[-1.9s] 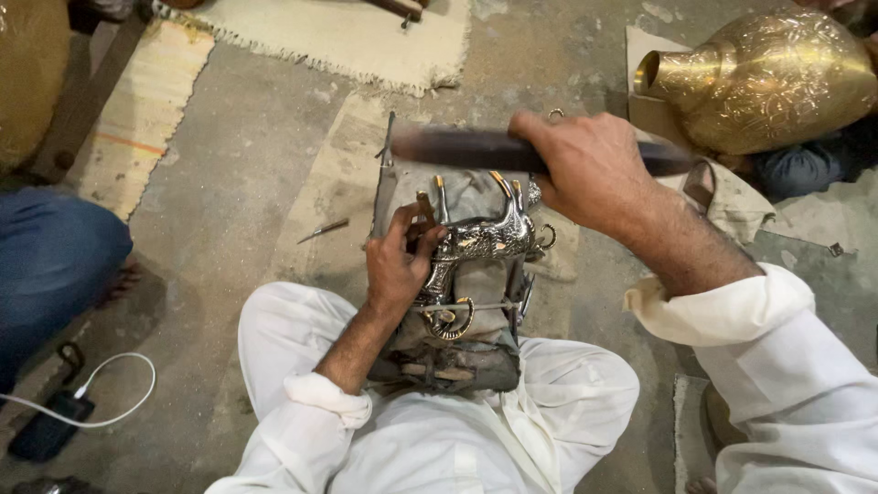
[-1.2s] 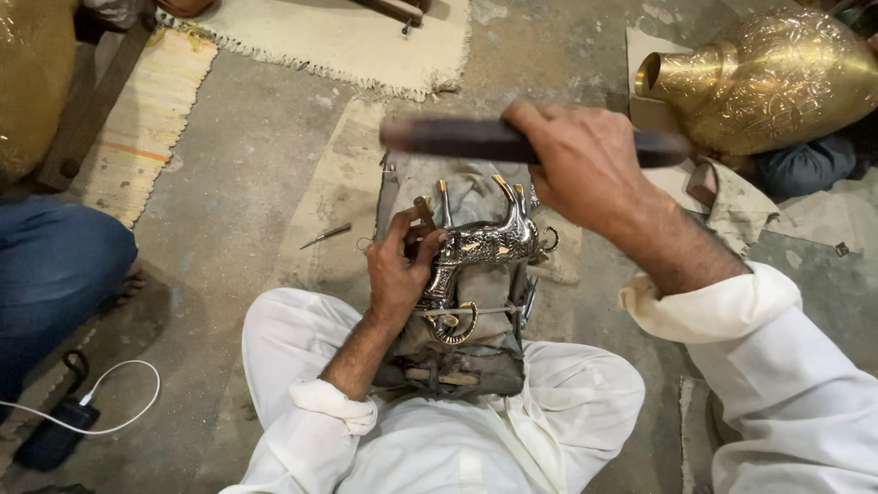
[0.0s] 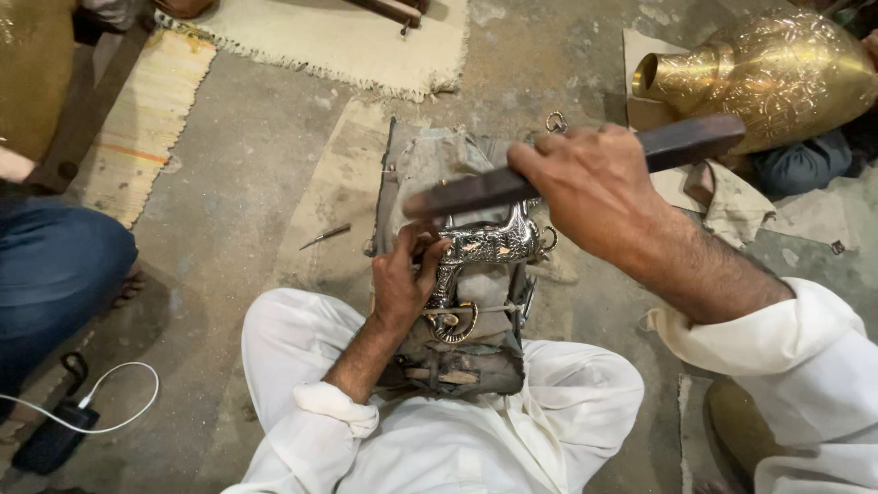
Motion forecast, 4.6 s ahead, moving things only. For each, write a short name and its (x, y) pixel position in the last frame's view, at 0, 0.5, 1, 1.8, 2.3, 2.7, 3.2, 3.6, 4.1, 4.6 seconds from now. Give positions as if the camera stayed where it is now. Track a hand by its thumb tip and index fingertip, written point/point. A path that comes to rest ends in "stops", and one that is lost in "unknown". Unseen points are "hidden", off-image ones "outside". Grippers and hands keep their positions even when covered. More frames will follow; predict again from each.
dark wooden mallet stick: (576, 167) (573, 170) (570, 170) (536, 320) (534, 330) (571, 291) (575, 278) stops
small engraving chisel: (424, 236) (426, 230) (428, 229) (427, 221) (470, 235) (477, 240) (483, 238) (479, 242) (483, 236) (487, 231)
left hand: (445, 242)/(427, 227) (447, 241)/(430, 228) (444, 240)/(430, 226) (440, 239)/(438, 207) (467, 255)/(482, 232) (469, 261)/(484, 237) (473, 258)/(483, 238) (470, 260)/(485, 239) (469, 257)/(481, 231) (470, 250)/(484, 227)
right hand: (543, 168)/(533, 158) (546, 173)/(534, 159) (557, 174)/(542, 156) (513, 340)/(518, 322) (510, 345)/(517, 325) (550, 292)/(572, 279) (574, 291)/(578, 260) (578, 293)/(584, 264) (579, 291)/(585, 256) (554, 282)/(575, 267)

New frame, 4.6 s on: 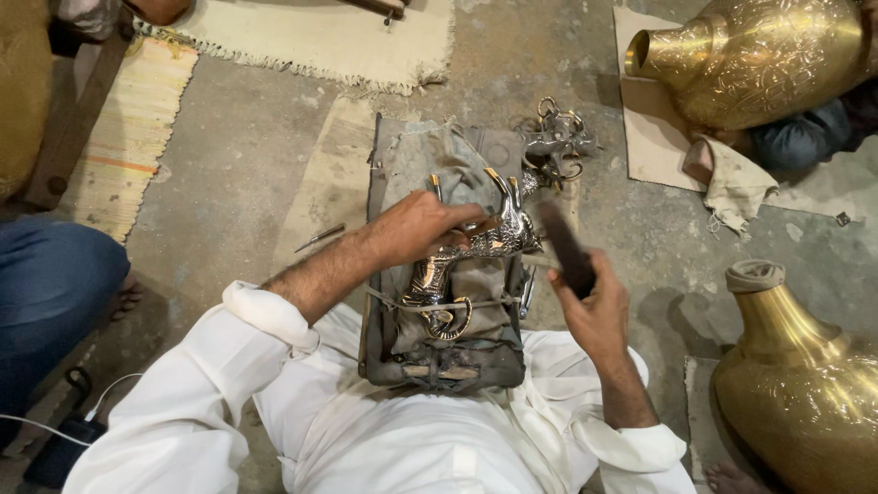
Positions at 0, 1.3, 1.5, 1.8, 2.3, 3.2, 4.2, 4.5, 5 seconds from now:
dark wooden mallet stick: (576, 266) (555, 280) (557, 278) (573, 265) (575, 267) (564, 278) (581, 268) (581, 269) (573, 278)
right hand: (553, 271)/(575, 255) (536, 296)/(549, 274) (537, 287)/(553, 271) (568, 278)/(584, 245) (574, 278)/(578, 251) (552, 294)/(565, 270) (568, 274)/(583, 248) (576, 279)/(588, 254) (572, 290)/(573, 260)

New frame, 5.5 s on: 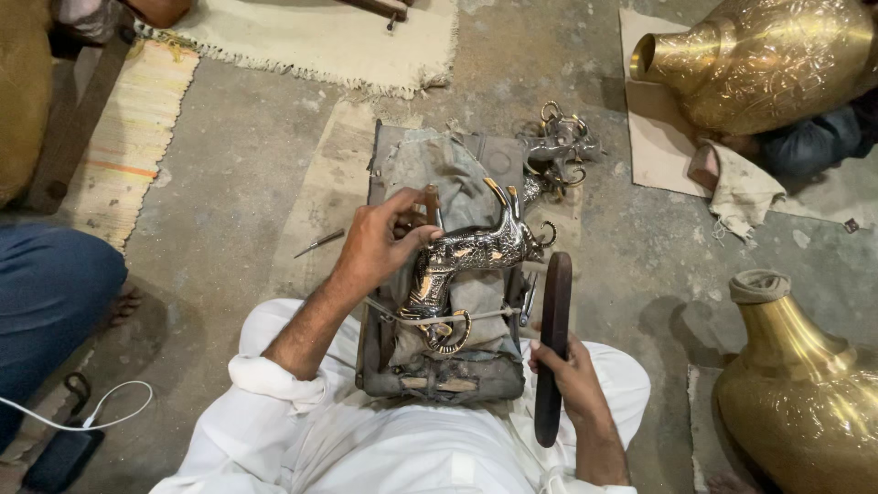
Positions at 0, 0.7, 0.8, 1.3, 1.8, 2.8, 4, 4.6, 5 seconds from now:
dark wooden mallet stick: (553, 349) (538, 427) (540, 422) (566, 334) (588, 285) (611, 273) (643, 259) (608, 251) (602, 256)
small engraving chisel: (431, 209) (393, 221) (399, 219) (472, 243) (483, 245) (480, 244) stops
left hand: (440, 233)/(429, 203) (405, 249)/(395, 221) (408, 247)/(397, 218) (472, 263)/(485, 235) (475, 262)/(479, 243) (457, 259)/(482, 234) (473, 258)/(482, 232) (468, 259)/(481, 234) (462, 255)/(480, 233)
right hand: (532, 345)/(533, 329) (507, 381)/(520, 355) (512, 373)/(512, 348) (548, 341)/(548, 320) (587, 300)/(586, 265) (598, 275)/(611, 249) (609, 264)/(632, 244) (597, 257)/(604, 231) (596, 264)/(593, 233)

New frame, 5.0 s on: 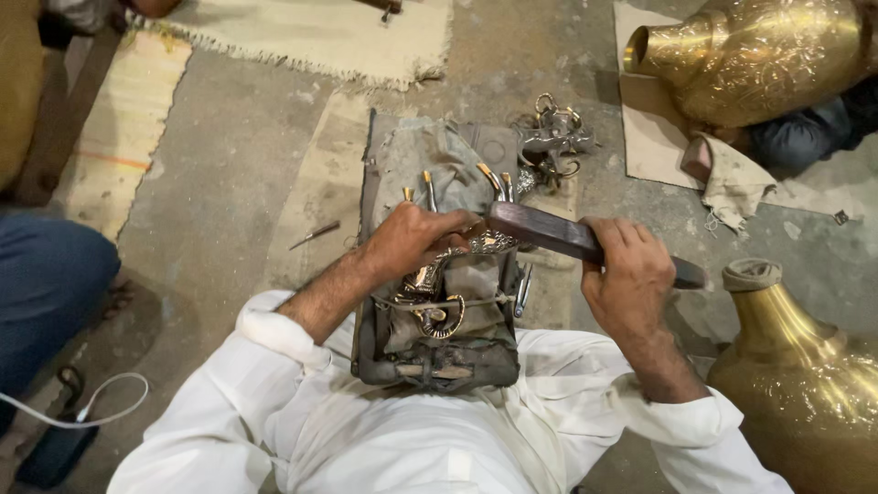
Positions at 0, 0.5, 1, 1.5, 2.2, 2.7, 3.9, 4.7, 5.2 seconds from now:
dark wooden mallet stick: (597, 246) (597, 242) (596, 228) (596, 228) (586, 245) (591, 232) (596, 229) (616, 218) (598, 232)
small engraving chisel: (473, 229) (474, 229) (469, 220) (470, 225) (479, 214) (478, 219) (476, 218) stops
left hand: (458, 246)/(475, 224) (461, 247)/(478, 222) (467, 242)/(473, 214) (464, 245)/(475, 217) (463, 238)/(475, 212) (463, 241)/(472, 220) (465, 235)/(476, 213) (468, 235)/(483, 209) (464, 233)/(478, 204)
right hand: (590, 254)/(587, 222) (591, 248)/(592, 222) (586, 238)/(599, 214) (590, 240)/(596, 209) (563, 255)/(581, 233) (588, 242)/(586, 207) (594, 235)/(590, 207) (591, 228)/(613, 210) (596, 241)/(596, 213)

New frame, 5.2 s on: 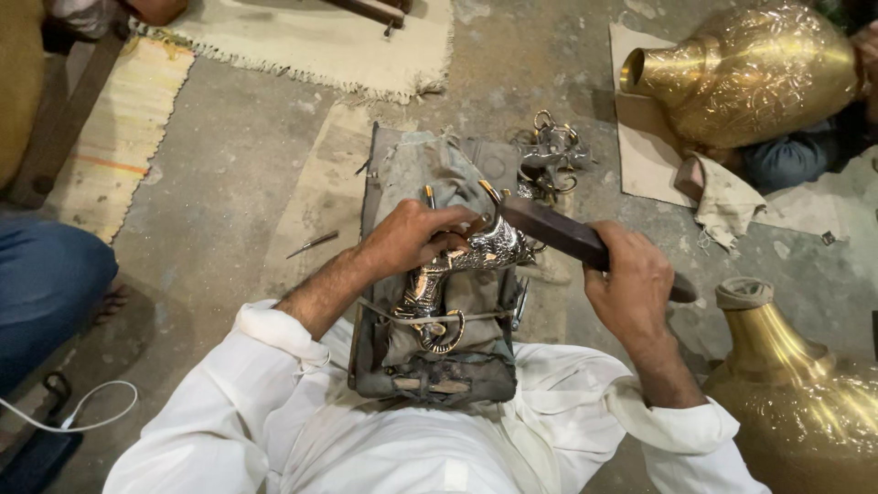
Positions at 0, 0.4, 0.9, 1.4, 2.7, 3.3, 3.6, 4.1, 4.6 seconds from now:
dark wooden mallet stick: (594, 248) (595, 236) (599, 238) (618, 223) (589, 237) (594, 242) (593, 240) (599, 235) (579, 323)
small engraving chisel: (475, 225) (469, 223) (473, 226) (480, 225) (483, 222) (485, 221) (486, 222) (488, 223) (383, 197)
left hand: (462, 246)/(477, 218) (467, 245)/(477, 219) (466, 247)/(475, 222) (469, 247)/(477, 218) (468, 241)/(479, 215) (468, 239)/(484, 213) (470, 243)/(483, 216) (472, 246)/(486, 216) (404, 224)/(396, 199)
right hand: (592, 257)/(592, 230) (568, 250)/(583, 232) (596, 247)/(596, 215) (591, 238)/(612, 224) (584, 248)/(593, 225) (586, 248)/(591, 219) (588, 250)/(590, 224) (583, 244)/(601, 221) (554, 323)/(563, 311)

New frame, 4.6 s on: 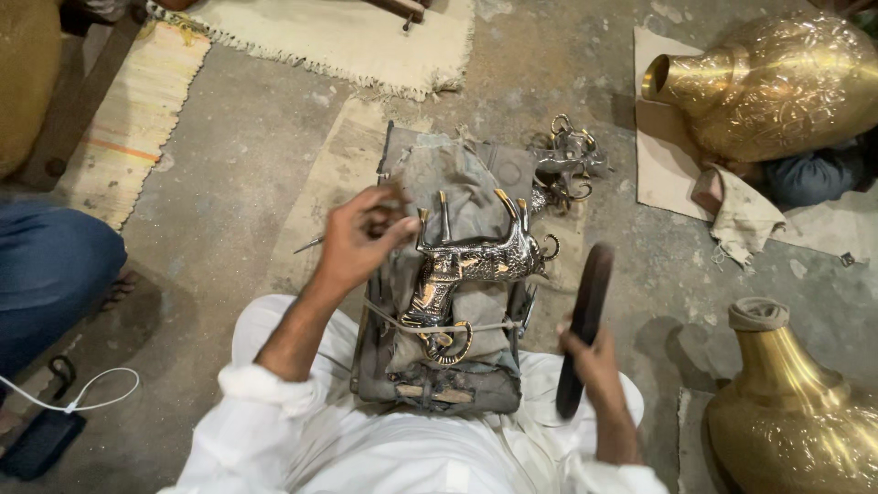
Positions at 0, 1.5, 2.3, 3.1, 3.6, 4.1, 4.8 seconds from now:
small engraving chisel: (394, 196) (294, 253) hidden (325, 341) (268, 280) hidden hidden
engraved metal ram figurine: (475, 262) (472, 256) (486, 250) (469, 286) (468, 289) (465, 288) (463, 295)
grey cord strap: (440, 329) (388, 315) (429, 308) (416, 331) (384, 301) (421, 307) (418, 316)
worn grey-green cloth: (458, 206) (458, 206) (438, 219) (413, 241) stops
left hand: (414, 225)/(406, 199) (319, 235)/(321, 245) (422, 344)/(389, 285) (363, 351)/(358, 354) (283, 283)/(286, 269) (376, 312)/(379, 295) (397, 248)/(395, 236)
right hand: (560, 330)/(569, 319) (450, 327)/(454, 327) (458, 295)/(453, 301) (428, 350)/(432, 355) (432, 347)/(438, 351) (428, 349)/(432, 355) (415, 352)/(423, 360)

